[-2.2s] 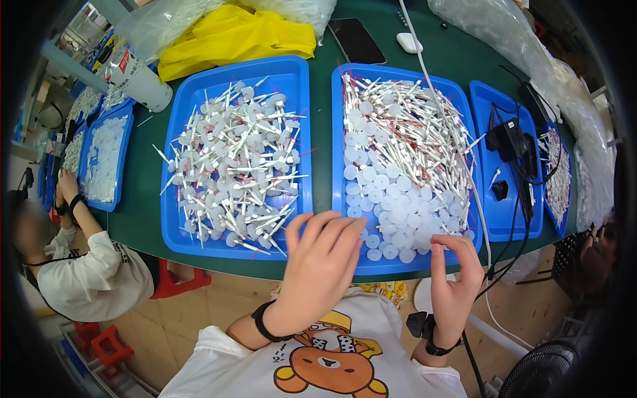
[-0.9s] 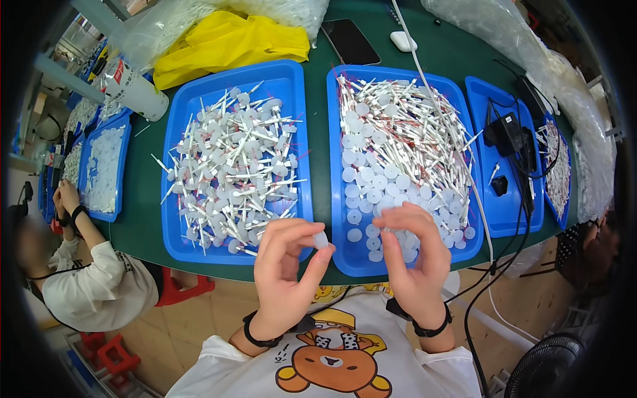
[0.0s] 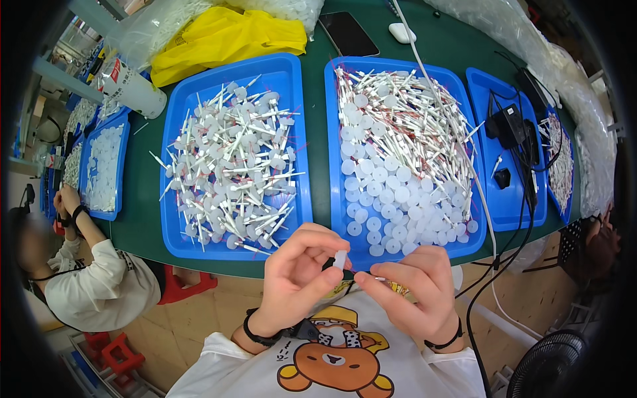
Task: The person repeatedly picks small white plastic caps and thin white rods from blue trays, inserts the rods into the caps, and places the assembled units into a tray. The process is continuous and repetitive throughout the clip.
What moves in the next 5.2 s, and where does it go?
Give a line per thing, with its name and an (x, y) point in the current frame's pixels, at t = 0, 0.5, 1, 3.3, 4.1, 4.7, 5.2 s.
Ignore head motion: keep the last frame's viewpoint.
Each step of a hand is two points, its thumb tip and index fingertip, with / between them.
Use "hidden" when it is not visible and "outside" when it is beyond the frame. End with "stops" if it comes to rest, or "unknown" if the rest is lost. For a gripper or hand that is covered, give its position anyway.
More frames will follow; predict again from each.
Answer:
round white plastic cap: (340, 260) (343, 264) (351, 272) hidden hidden hidden hidden
thin white rod with red wires: (383, 280) (384, 279) (399, 282) hidden hidden hidden hidden
left hand: (337, 275)/(339, 244) (340, 280)/(348, 249) (349, 290)/(356, 258) (214, 201)/(186, 171) (351, 236)/(356, 221) (375, 268)/(377, 241) (357, 280)/(364, 239)
right hand: (375, 293)/(362, 274) (380, 295)/(368, 278) (382, 302)/(368, 286) (422, 262)/(429, 238) (450, 200)/(453, 189) (448, 196)/(451, 181) (417, 273)/(417, 258)

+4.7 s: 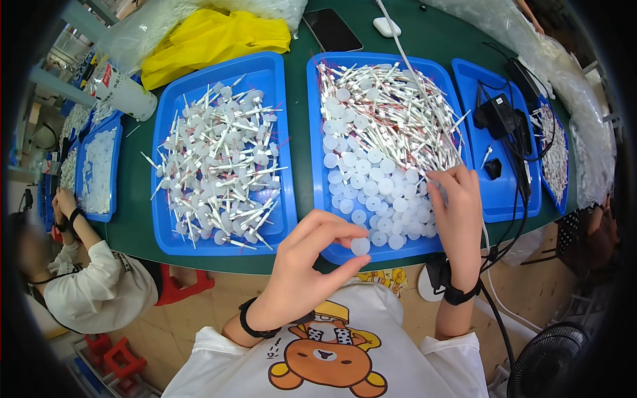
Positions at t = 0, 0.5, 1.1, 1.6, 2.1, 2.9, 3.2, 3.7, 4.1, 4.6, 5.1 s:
round white plastic cap: (360, 246) (347, 248) (347, 258) (365, 273) (368, 273) hidden hidden hidden hidden hidden hidden
thin white rod with red wires: hidden (386, 260) (400, 257) (386, 272) (383, 271) hidden hidden hidden hidden hidden hidden
round white plastic cap: hidden hidden hidden hidden hidden hidden hidden hidden hidden (366, 245) (375, 264)
thin white rod with red wires: hidden hidden hidden hidden hidden hidden hidden hidden hidden (458, 249) (460, 268)
left hand: (360, 261)/(361, 234) (340, 272)/(345, 231) (339, 279)/(344, 240) (362, 292)/(366, 260) (358, 285)/(363, 266) (185, 214)/(167, 205) (272, 222)/(264, 204) (369, 247)/(365, 233) (364, 246)/(368, 233) (363, 254)/(375, 230) (365, 280)/(382, 245)
right hand: (436, 187)/(438, 172) (403, 265)/(400, 250) (415, 271)/(410, 253) (393, 283)/(397, 267) (379, 277)/(380, 267) (412, 244)/(425, 212) (429, 231)/(435, 213) (457, 205)/(462, 198) (461, 195)/(465, 192) (445, 253)/(463, 232) (453, 277)/(475, 249)

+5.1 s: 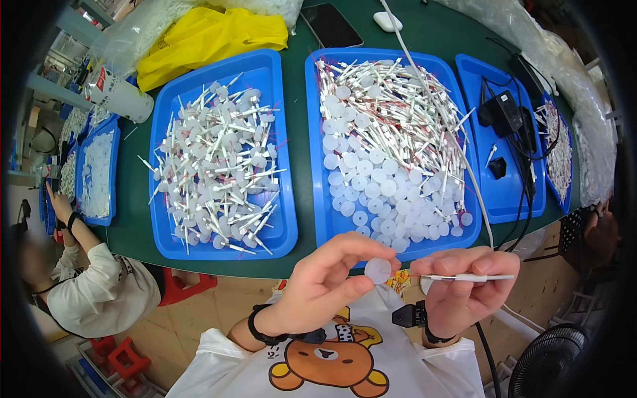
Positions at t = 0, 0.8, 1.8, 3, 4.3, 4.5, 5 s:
round white plastic cap: (377, 271) (374, 273) (372, 301) hidden hidden hidden hidden
thin white rod with red wires: (466, 278) (435, 314) (398, 304) hidden hidden hidden hidden
round white plastic cap: hidden hidden hidden hidden (348, 248) (346, 248) (365, 259)
left hand: (367, 288)/(385, 251) (366, 291)/(382, 254) (370, 320)/(381, 285) (284, 233)/(277, 208) (331, 248)/(358, 233) (331, 248)/(355, 233) (364, 277)/(368, 243)
right hand: (458, 288)/(481, 258) (402, 326)/(443, 310) (384, 312)/(399, 296) (463, 219)/(463, 210) (401, 262)/(403, 247) (406, 262)/(406, 244) (402, 277)/(397, 254)

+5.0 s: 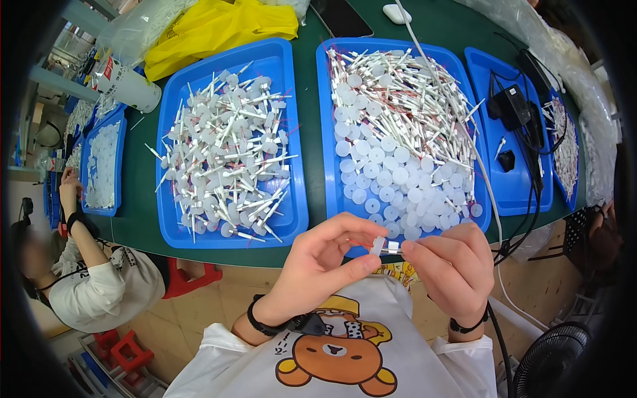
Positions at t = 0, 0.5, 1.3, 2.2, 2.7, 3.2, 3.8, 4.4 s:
round white plastic cap: (377, 247) (381, 267) (384, 291) hidden hidden hidden hidden hidden
thin white rod with red wires: (396, 249) (395, 267) (394, 282) hidden hidden hidden hidden hidden
round white plastic cap: hidden hidden hidden hidden (388, 232) (379, 237) (382, 250) (383, 269)
thin white rod with red wires: hidden hidden hidden hidden hidden (452, 266) (433, 267) (404, 275)
left hand: (376, 265)/(380, 230) (376, 283)/(381, 255) (373, 299)/(379, 272) (388, 236)/(391, 220) (387, 240)/(396, 228) (368, 253)/(379, 218) (370, 266)/(382, 229) (377, 286)/(388, 252)
right hand: (414, 266)/(410, 241) (400, 272)/(402, 264) (394, 274)/(383, 270) (466, 169)/(464, 161) (470, 171)/(473, 165) (440, 274)/(461, 263) (420, 274)/(439, 265) (401, 281)/(417, 265)

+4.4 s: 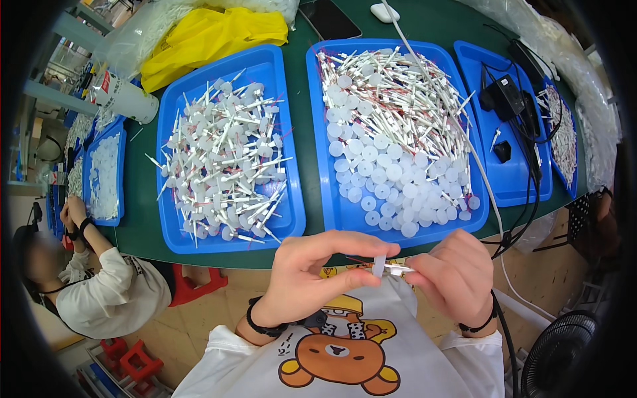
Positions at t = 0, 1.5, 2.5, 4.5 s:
round white plastic cap: hidden hidden (377, 234) (370, 251)
left hand: (374, 282)/(384, 247) (295, 225)/(288, 202) (374, 242)/(385, 226) (370, 272)/(368, 232)
right hand: (399, 276)/(413, 259) (482, 197)/(486, 174) (448, 177)/(448, 163) (437, 248)/(446, 240)

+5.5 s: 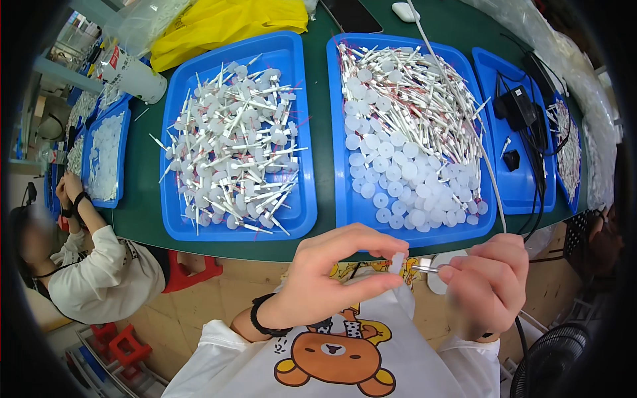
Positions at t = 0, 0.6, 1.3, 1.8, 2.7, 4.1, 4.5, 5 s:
round white plastic cap: (397, 264) (396, 270) (386, 279) hidden hidden hidden hidden hidden
thin white rod with red wires: (429, 268) (416, 270) (395, 277) hidden hidden hidden hidden hidden
round white plastic cap: hidden hidden hidden hidden hidden (365, 214) (374, 224) (379, 231)
thin white rod with red wires: hidden hidden hidden hidden hidden (410, 234) (419, 234) (422, 244)
left hand: (390, 284)/(395, 246) (392, 286)/(398, 254) (378, 293)/(387, 270) (249, 188)/(223, 165) (379, 225)/(389, 208) (358, 228)/(364, 191) (363, 239)/(376, 202) (377, 247)/(387, 215)
right hand: (440, 279)/(442, 265) (407, 278)/(420, 264) (397, 271)/(389, 297) (466, 223)/(462, 186) (450, 149)/(450, 132) (410, 243)/(418, 227) (418, 247)/(423, 226) (429, 265)/(427, 243)

